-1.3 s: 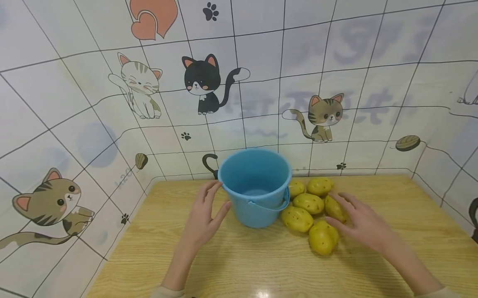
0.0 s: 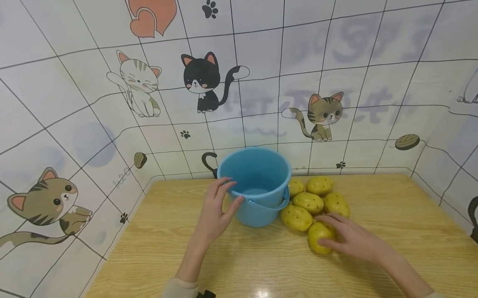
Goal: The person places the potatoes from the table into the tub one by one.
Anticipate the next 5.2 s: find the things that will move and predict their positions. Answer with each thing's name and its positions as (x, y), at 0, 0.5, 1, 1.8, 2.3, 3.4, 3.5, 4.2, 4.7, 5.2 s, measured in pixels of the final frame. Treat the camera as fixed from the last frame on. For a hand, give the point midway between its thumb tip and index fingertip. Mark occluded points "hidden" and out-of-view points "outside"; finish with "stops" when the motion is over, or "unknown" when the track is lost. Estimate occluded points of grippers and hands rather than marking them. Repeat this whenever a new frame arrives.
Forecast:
yellow potato: (322, 238) (323, 237) (325, 237) (326, 225) (323, 201) (314, 173) (312, 171) (289, 164) (276, 169) (259, 185)
right hand: (320, 230) (320, 233) (324, 237) (326, 224) (324, 202) (318, 173) (315, 172) (292, 165) (278, 170) (277, 168)

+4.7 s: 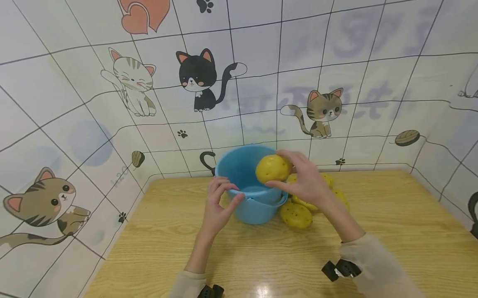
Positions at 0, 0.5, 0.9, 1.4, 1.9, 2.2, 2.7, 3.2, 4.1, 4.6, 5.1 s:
yellow potato: (273, 170) (255, 186) stops
yellow potato: (341, 200) (341, 200) (341, 200) (341, 200) (341, 200) (341, 200) (341, 200) (341, 200) (341, 200) (328, 206) (327, 206)
right hand: (276, 169) (275, 168) (278, 168) (292, 168) (304, 170) (308, 173) (318, 179) (326, 183) (335, 194) (335, 198) (335, 200)

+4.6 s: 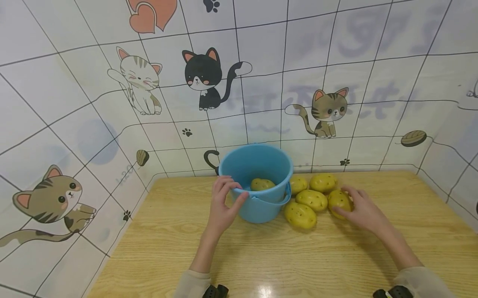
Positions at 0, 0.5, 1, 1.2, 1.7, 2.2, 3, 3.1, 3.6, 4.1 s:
yellow potato: (340, 204) (339, 203) (339, 199) (338, 195) (333, 185) (326, 178) (312, 170) (310, 170) (297, 168) (285, 168)
right hand: (340, 199) (340, 201) (341, 195) (341, 190) (336, 180) (328, 174) (314, 168) (312, 167) (299, 166) (286, 167)

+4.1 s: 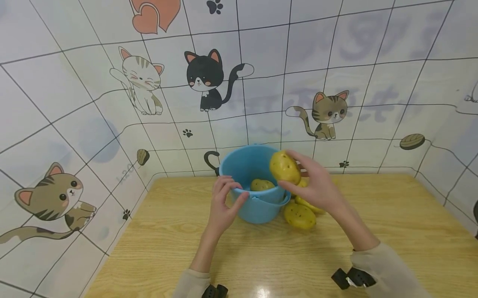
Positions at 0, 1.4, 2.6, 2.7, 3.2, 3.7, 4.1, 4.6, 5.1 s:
yellow potato: (285, 169) (248, 189) stops
right hand: (287, 168) (287, 172) (307, 175) (308, 175) (313, 177) (314, 184) (313, 190) (313, 197) (312, 198)

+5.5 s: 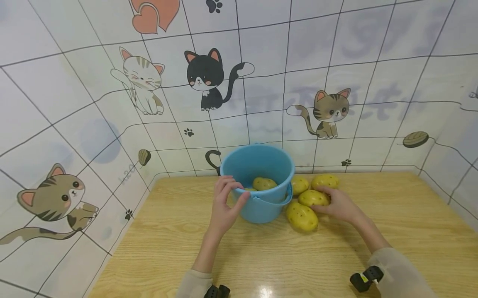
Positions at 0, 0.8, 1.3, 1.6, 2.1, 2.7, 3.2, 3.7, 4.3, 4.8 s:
yellow potato: (314, 199) (317, 186) (316, 176) (314, 172) (309, 167) (294, 165) (282, 166) (270, 176) (264, 184) (264, 184)
right hand: (316, 198) (319, 184) (319, 175) (319, 171) (314, 167) (298, 165) (287, 167) (284, 166) (289, 171) (298, 175)

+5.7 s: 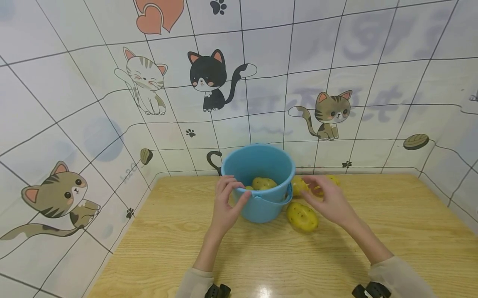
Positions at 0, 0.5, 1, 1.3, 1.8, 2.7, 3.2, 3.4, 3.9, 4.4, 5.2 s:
yellow potato: (302, 218) (302, 218) (302, 218) (302, 218) (302, 217) (307, 211) (312, 197) (314, 192) (313, 185) (309, 179) (295, 170)
right hand: (306, 186) (306, 196) (305, 204) (304, 210) (303, 213) (308, 210) (314, 198) (316, 193) (316, 184) (314, 179) (300, 172)

